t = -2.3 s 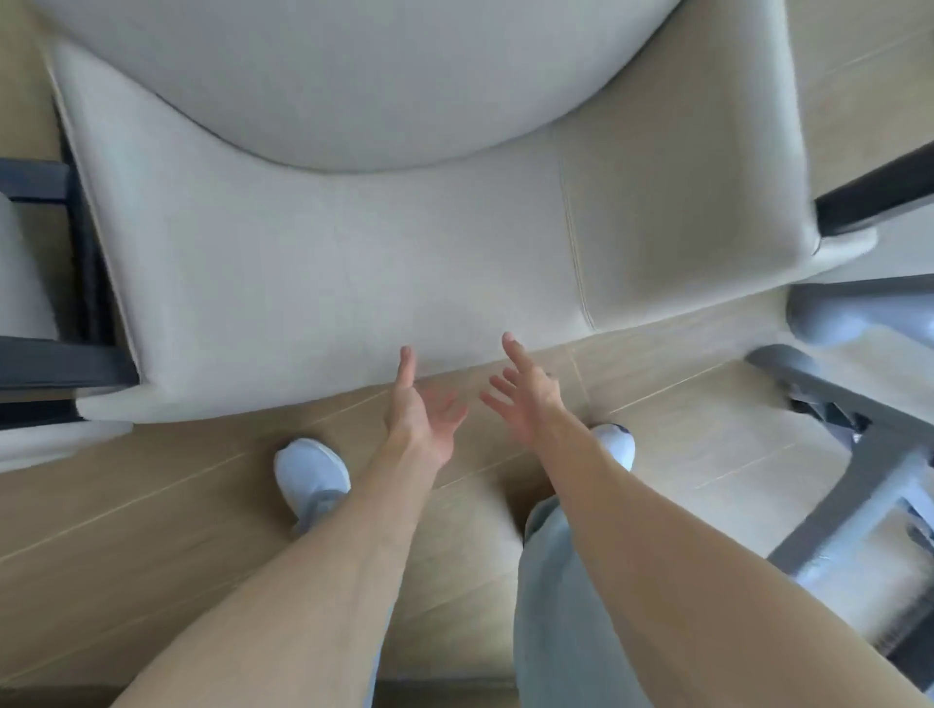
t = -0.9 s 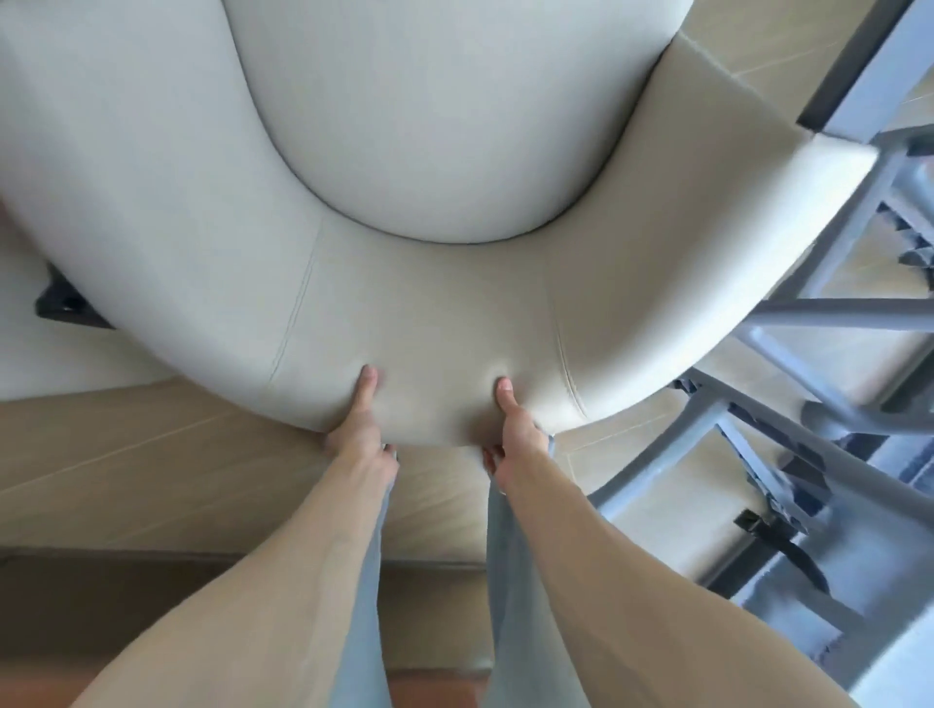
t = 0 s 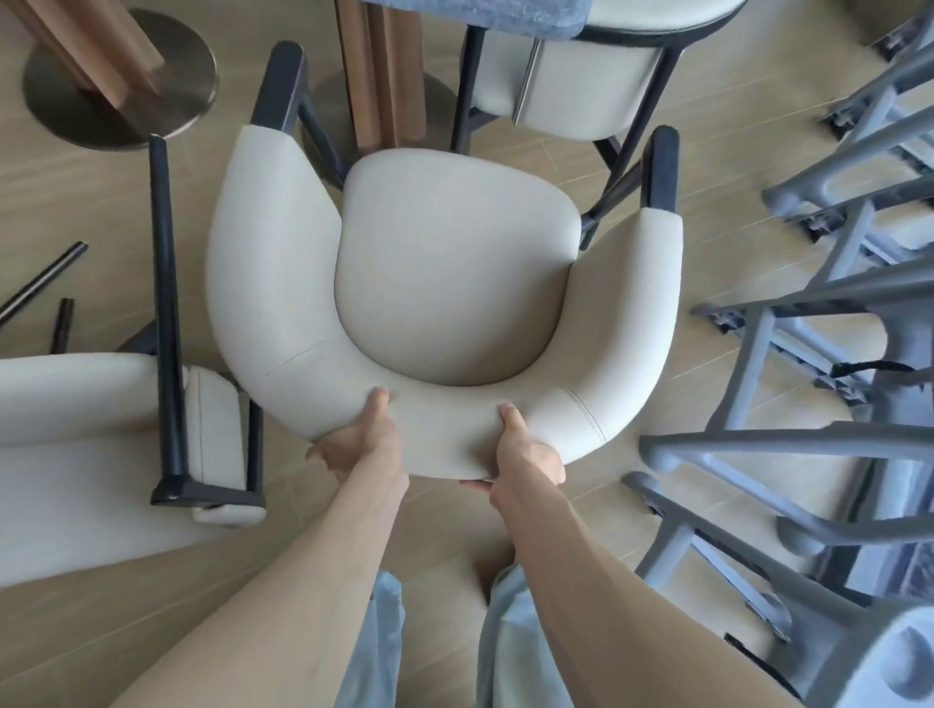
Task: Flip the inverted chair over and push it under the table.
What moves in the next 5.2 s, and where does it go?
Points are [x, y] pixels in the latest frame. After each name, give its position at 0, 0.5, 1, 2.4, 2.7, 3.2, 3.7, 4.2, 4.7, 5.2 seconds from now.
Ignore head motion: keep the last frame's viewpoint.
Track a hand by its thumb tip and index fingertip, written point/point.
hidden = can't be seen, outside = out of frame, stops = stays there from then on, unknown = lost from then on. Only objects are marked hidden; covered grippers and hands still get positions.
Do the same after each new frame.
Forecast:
cream armchair with black legs: [450, 314] [454, 259] [455, 249] [382, 283] stops
cream armchair with black legs: [102, 460] [102, 460] [102, 460] [102, 460] [102, 460] [102, 460] [173, 440] [159, 439] [75, 470] outside
right hand: [491, 399]/[513, 447] [510, 319]/[522, 341] [515, 304]/[517, 346] outside outside [144, 543]/[182, 553] [195, 523]/[207, 524] [186, 532]/[200, 540] [44, 621]/[73, 644] outside

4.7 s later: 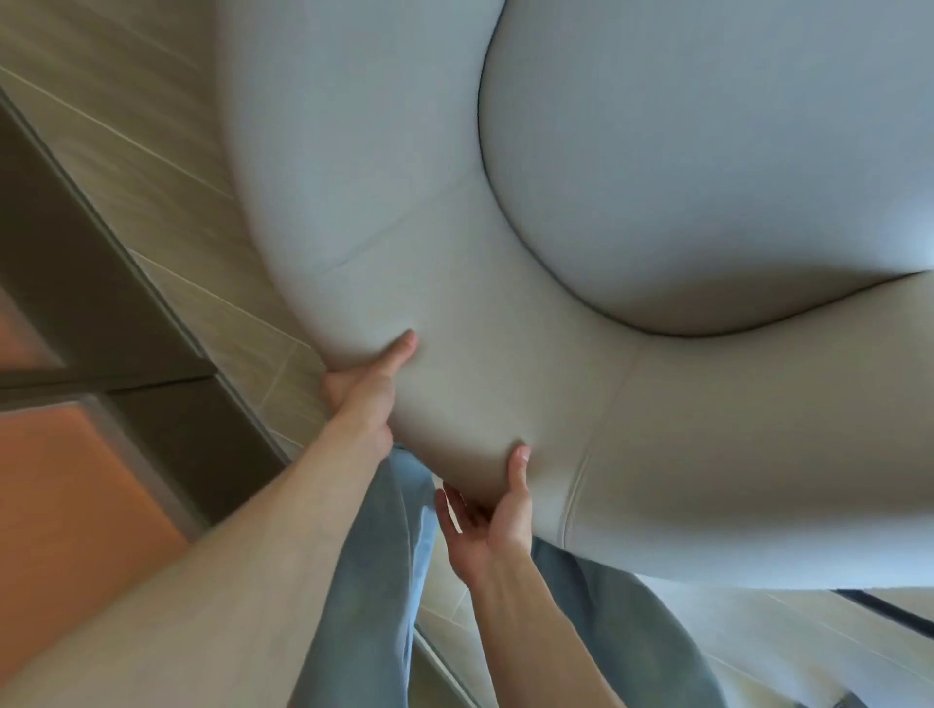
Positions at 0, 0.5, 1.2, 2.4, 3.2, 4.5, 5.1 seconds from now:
cream armchair with black legs: [591, 277] [755, 136] outside outside stops
left hand: [422, 337]/[390, 350] [485, 182]/[351, 273] outside unknown
right hand: [512, 439]/[476, 463] [639, 370]/[541, 441] outside unknown

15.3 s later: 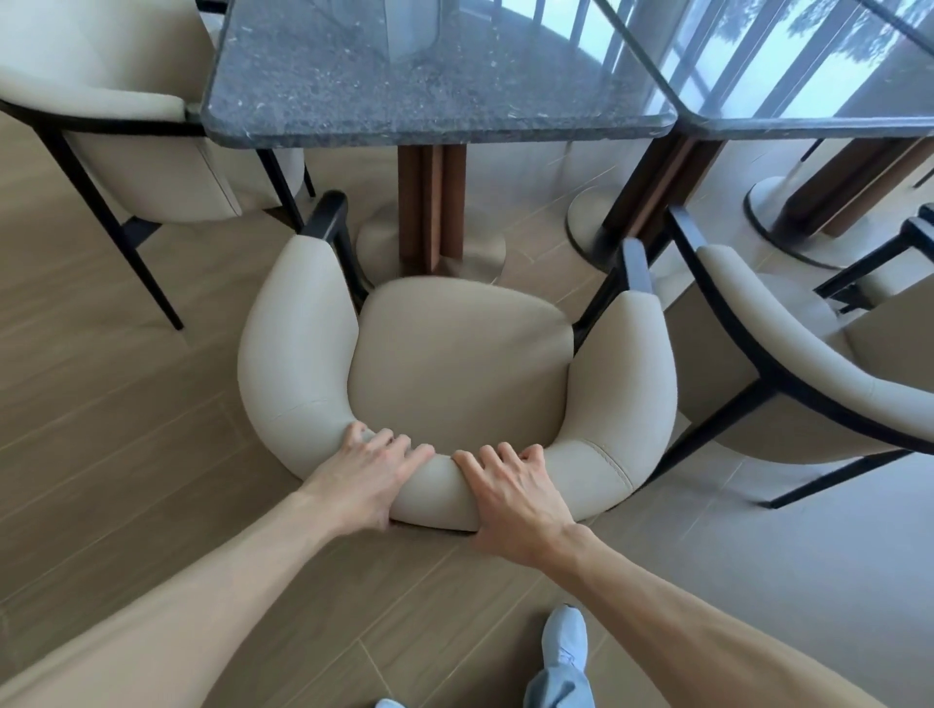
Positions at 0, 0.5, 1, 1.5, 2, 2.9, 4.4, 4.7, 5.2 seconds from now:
cream armchair with black legs: [460, 387] [462, 400] [465, 395] [465, 395] [464, 390] [470, 387] [433, 338] stops
left hand: [379, 511]/[421, 448] [395, 533]/[433, 449] [387, 551]/[404, 419] [414, 429]/[390, 377] [403, 552]/[405, 450] [372, 506]/[388, 453] [508, 202]/[483, 153] outside/[742, 1] outside
right hand: [473, 527]/[460, 463] [478, 546]/[464, 459] [468, 559]/[480, 431] [522, 435]/[541, 384] [498, 575]/[490, 463] [521, 531]/[473, 451] [534, 177]/[531, 181] outside outside

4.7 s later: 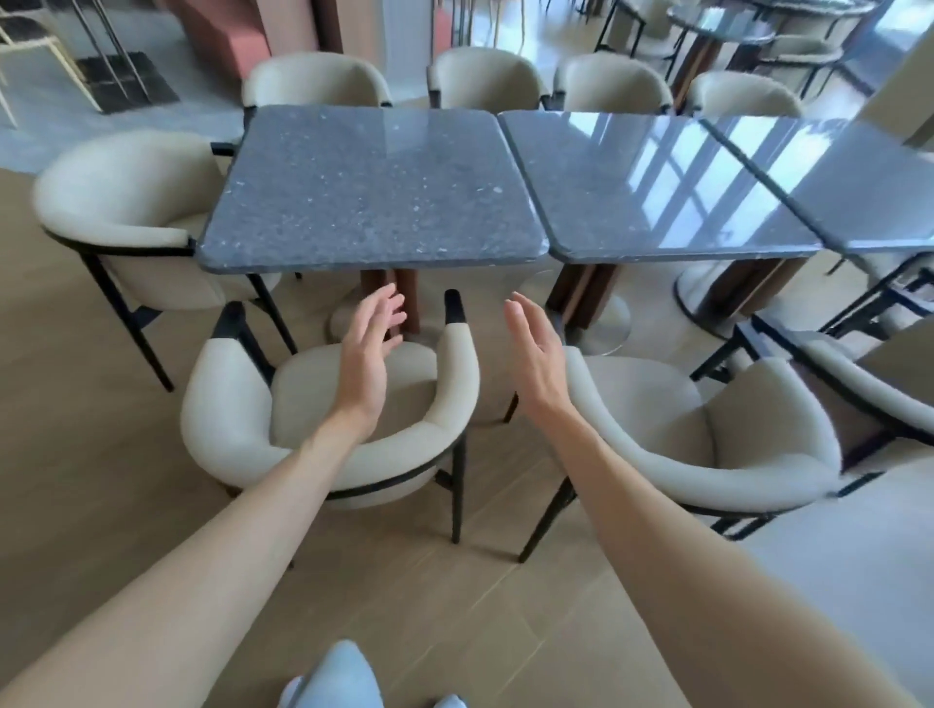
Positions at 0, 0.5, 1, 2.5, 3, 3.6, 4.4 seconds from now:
cream armchair with black legs: [693, 435] [693, 435] [693, 435] [635, 393] [642, 393] [623, 388] [627, 382]
left hand: [384, 303]/[395, 290] [716, 285]/[710, 278] [759, 341]/[732, 340] [661, 476]/[649, 431] [661, 474]/[647, 425] [636, 458]/[628, 410] [683, 426]/[649, 396]
right hand: [510, 308]/[510, 296] [902, 323]/[861, 322] [868, 360]/[846, 364] [741, 447]/[700, 416] [718, 469]/[693, 414] [709, 458]/[685, 415] [703, 446]/[686, 399]

